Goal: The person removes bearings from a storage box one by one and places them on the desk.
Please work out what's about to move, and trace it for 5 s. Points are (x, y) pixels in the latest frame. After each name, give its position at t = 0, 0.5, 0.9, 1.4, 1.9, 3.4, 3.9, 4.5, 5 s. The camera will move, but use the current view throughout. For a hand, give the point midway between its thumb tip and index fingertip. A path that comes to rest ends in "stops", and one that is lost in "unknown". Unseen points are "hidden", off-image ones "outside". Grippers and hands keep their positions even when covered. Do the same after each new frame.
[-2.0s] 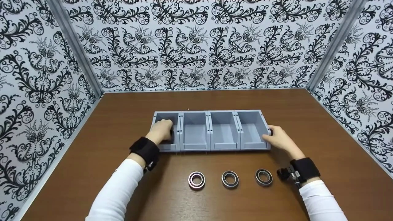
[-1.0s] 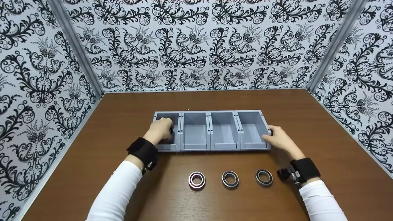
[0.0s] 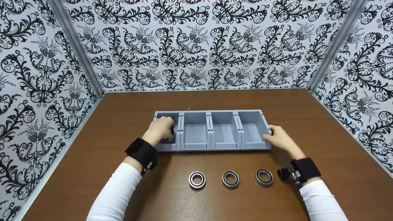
black and silver ball bearing: (171, 130) (171, 130) (171, 130) (171, 128) (171, 127) (169, 129) (168, 132) (168, 136) (167, 140)
left hand: (172, 135) (172, 134) (172, 134) (173, 132) (173, 131) (171, 133) (170, 136) (169, 140) (168, 145)

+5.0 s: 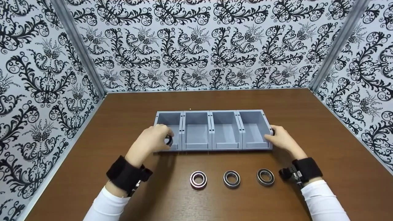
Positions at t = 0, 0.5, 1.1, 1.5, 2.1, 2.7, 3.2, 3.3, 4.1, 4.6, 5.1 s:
black and silver ball bearing: (168, 140) (167, 145) (167, 151) (167, 155) (167, 161) (167, 168) (167, 174) (167, 175) (167, 181) stops
left hand: (169, 145) (170, 149) (168, 156) (167, 161) (169, 166) (169, 173) (168, 181) (169, 182) (168, 187) stops

